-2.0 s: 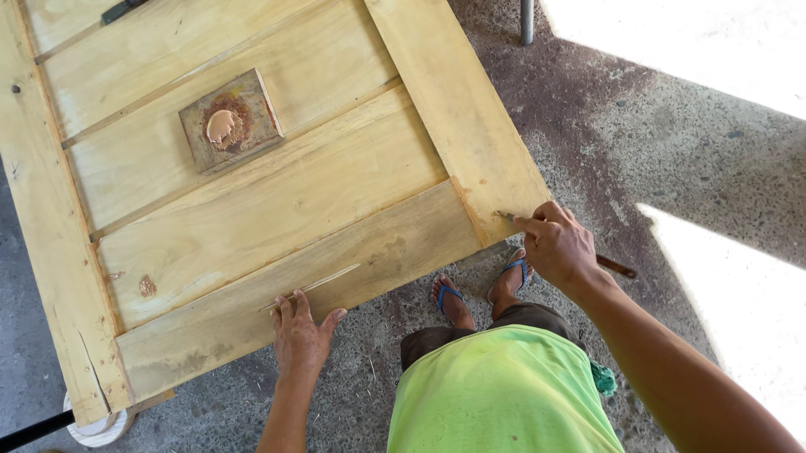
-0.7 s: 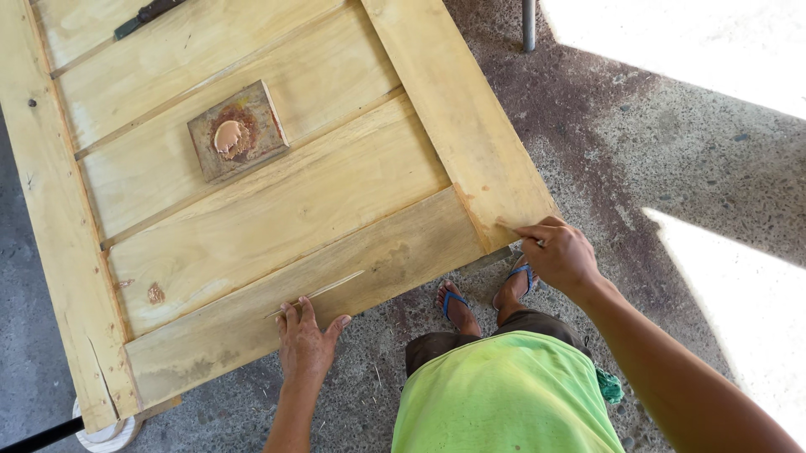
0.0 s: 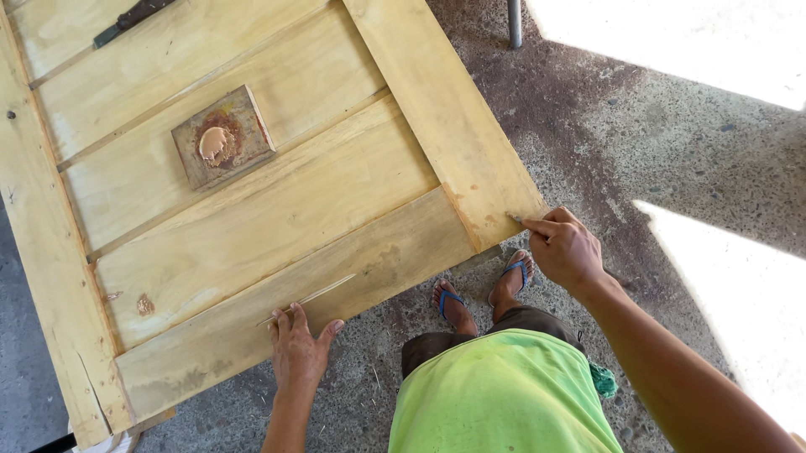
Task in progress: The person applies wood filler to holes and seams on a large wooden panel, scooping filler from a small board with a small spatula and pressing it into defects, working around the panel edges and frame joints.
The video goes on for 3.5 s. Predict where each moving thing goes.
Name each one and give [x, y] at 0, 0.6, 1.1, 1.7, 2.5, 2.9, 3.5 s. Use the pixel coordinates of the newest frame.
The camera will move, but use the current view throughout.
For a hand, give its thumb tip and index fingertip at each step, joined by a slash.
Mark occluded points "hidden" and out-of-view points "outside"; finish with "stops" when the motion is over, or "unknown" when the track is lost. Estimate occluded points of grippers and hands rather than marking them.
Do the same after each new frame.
small thin metal spatula: [562, 247] [583, 245] [579, 248] [534, 203] [565, 201] [533, 187] [526, 193]
right hand: [534, 227]/[523, 218] [536, 230]/[530, 225] [533, 227]/[523, 218] [523, 196]/[510, 187] [521, 185]/[510, 184] [523, 183]/[512, 177] [515, 186]/[504, 181]

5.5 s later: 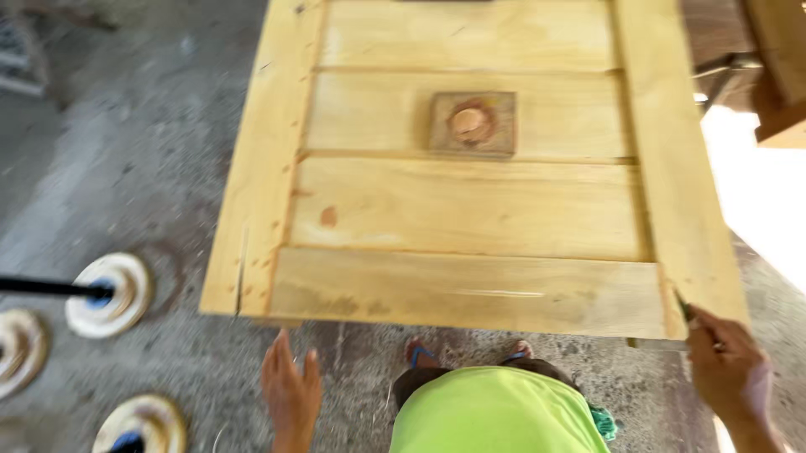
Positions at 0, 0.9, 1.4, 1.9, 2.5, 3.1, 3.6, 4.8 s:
small thin metal spatula: [705, 333] [788, 258] outside [695, 130] [501, 116] [477, 121] [620, 149] [616, 147]
left hand: [319, 345]/[288, 322] [472, 296]/[417, 299] [464, 301]/[422, 336] [482, 340]/[448, 356] [507, 355]/[503, 371] [510, 367]/[514, 380] [510, 355]/[516, 357] [513, 350]/[513, 354]

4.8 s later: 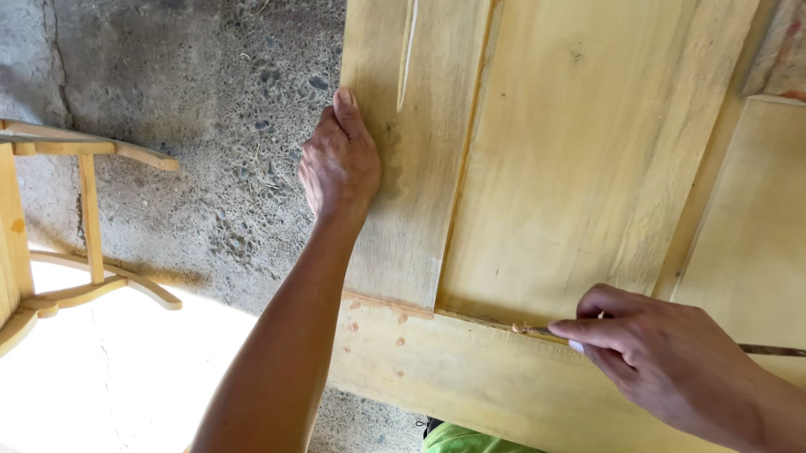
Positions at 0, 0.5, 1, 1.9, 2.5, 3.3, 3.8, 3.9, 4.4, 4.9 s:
small thin metal spatula: [665, 341] [635, 311] [616, 291] [586, 290] [613, 280] [586, 304] [611, 285] [577, 298] [654, 314] [600, 302]
left hand: [342, 92]/[354, 116] [348, 85]/[362, 115] [358, 81]/[364, 109] [357, 83]/[370, 115] [356, 83]/[364, 114] [354, 84]/[363, 115] [354, 86]/[364, 110] [353, 85]/[363, 111] [357, 89]/[370, 120] [357, 88]/[370, 114]
right hand: [589, 349]/[563, 332] [569, 331]/[538, 324] [565, 323]/[525, 312] [539, 316]/[490, 295] [537, 318]/[499, 305] [520, 320]/[484, 303] [553, 304]/[518, 289] [532, 323]/[492, 310] [582, 338]/[548, 326] [526, 318]/[496, 299]

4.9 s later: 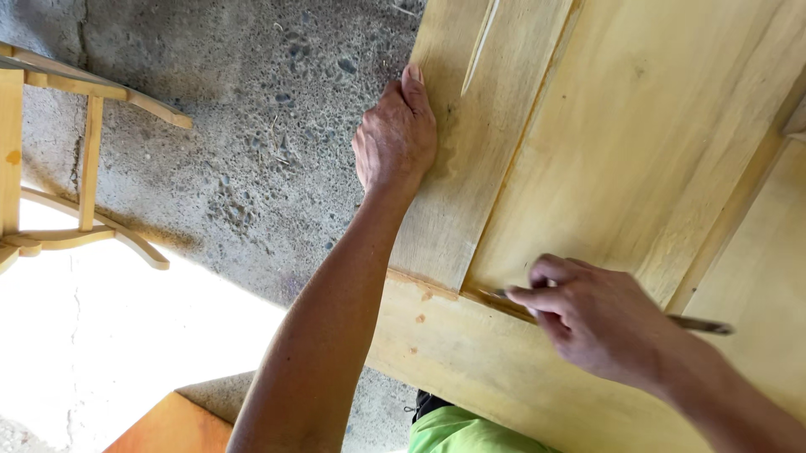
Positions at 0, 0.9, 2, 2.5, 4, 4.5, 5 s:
small thin metal spatula: [608, 311] [607, 328] [649, 350] [599, 320] [791, 213] [677, 348] [684, 341]
left hand: [410, 72]/[412, 100] [408, 70]/[411, 103] [406, 69]/[409, 98] [406, 70]/[411, 105] [387, 81]/[376, 108] [392, 70]/[394, 105] [402, 67]/[404, 99]
right hand: [535, 316]/[507, 296] [547, 335]/[512, 313] [573, 353]/[546, 331] [535, 332]/[503, 312] [747, 211]/[733, 183] [596, 351]/[567, 341] [592, 341]/[563, 338]

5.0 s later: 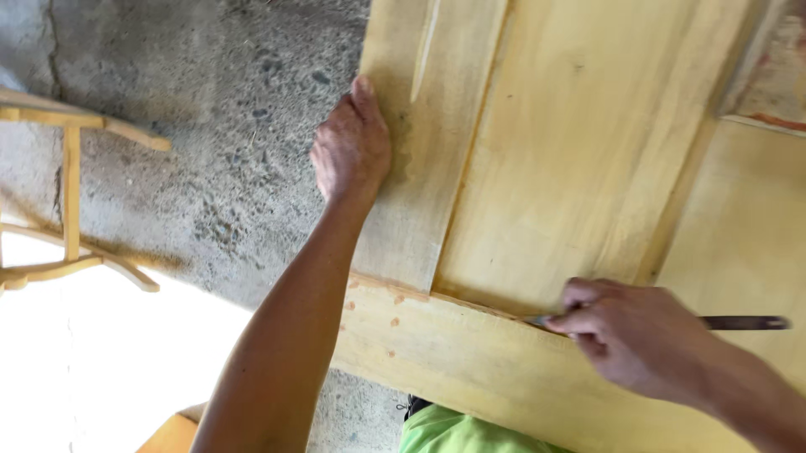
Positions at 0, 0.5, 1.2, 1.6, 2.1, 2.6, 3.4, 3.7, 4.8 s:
small thin metal spatula: [655, 322] [570, 299] [677, 330] [581, 314] [801, 217] outside [567, 256] [479, 259] [458, 267]
left hand: [360, 77]/[369, 107] [366, 79]/[377, 109] [363, 79]/[372, 113] [360, 78]/[372, 112] [358, 89]/[348, 91] [356, 95]/[340, 117] [557, 218]/[570, 199] [500, 266]/[512, 255] [486, 302]/[509, 306]
right hand: [568, 330]/[542, 329] [527, 316]/[496, 303] [610, 339]/[581, 332] [521, 327]/[492, 315] [791, 202]/[788, 177] outside [579, 244]/[631, 179] [651, 366]/[738, 368] [637, 368]/[703, 371]

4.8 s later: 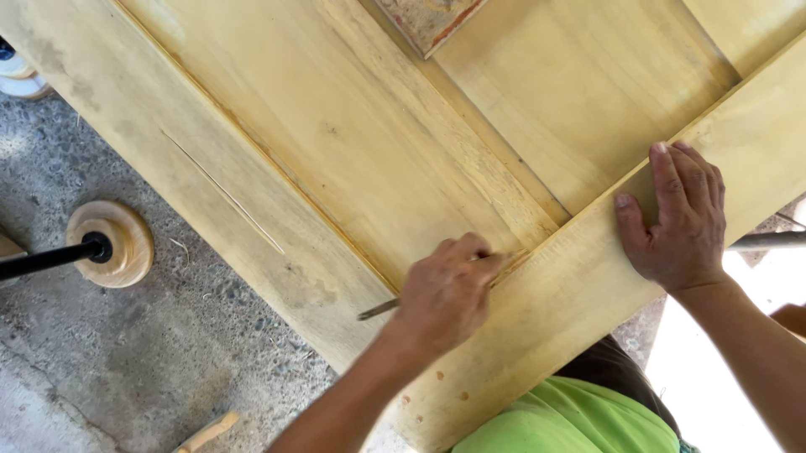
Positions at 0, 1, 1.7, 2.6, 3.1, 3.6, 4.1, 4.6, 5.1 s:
small thin metal spatula: [441, 286] [455, 273] [440, 264] [461, 273] [439, 270] [469, 272] [456, 274] [404, 286] [353, 46]
left hand: [482, 283]/[500, 267] [486, 276]/[503, 243] [471, 264]/[499, 258] [505, 268]/[521, 257] [477, 272]/[498, 261] [501, 272]/[517, 252] [508, 269]/[523, 247] [448, 275]/[465, 259] [394, 27]/outside

